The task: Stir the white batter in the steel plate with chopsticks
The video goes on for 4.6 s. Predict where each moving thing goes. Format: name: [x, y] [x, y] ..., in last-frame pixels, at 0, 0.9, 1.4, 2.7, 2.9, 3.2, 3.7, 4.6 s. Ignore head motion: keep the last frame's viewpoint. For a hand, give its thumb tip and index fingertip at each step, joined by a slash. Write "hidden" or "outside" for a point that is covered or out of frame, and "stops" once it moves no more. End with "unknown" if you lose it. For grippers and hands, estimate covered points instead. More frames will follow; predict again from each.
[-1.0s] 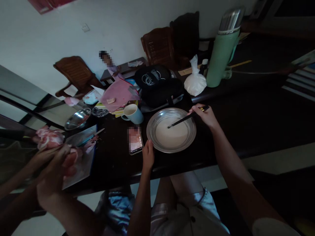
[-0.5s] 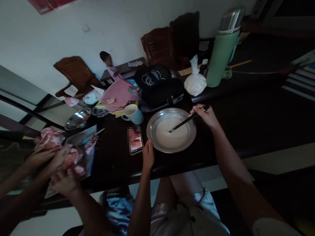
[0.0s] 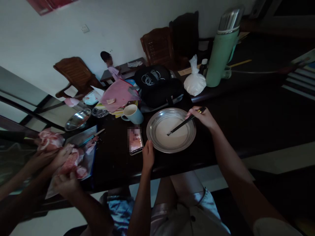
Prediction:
right hand: [189, 110]/[188, 115] [189, 111]/[186, 115] [190, 109]/[188, 111] [195, 107]/[193, 108] [197, 105]/[194, 108] [195, 105]/[193, 107] [197, 104]/[192, 109] [194, 106]/[190, 112]

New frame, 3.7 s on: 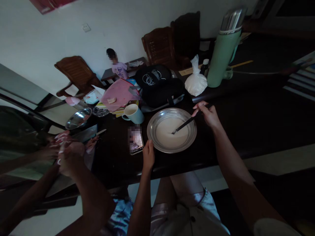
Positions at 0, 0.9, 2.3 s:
right hand: [198, 104]/[193, 109] [195, 106]/[191, 112] [190, 110]/[187, 116]

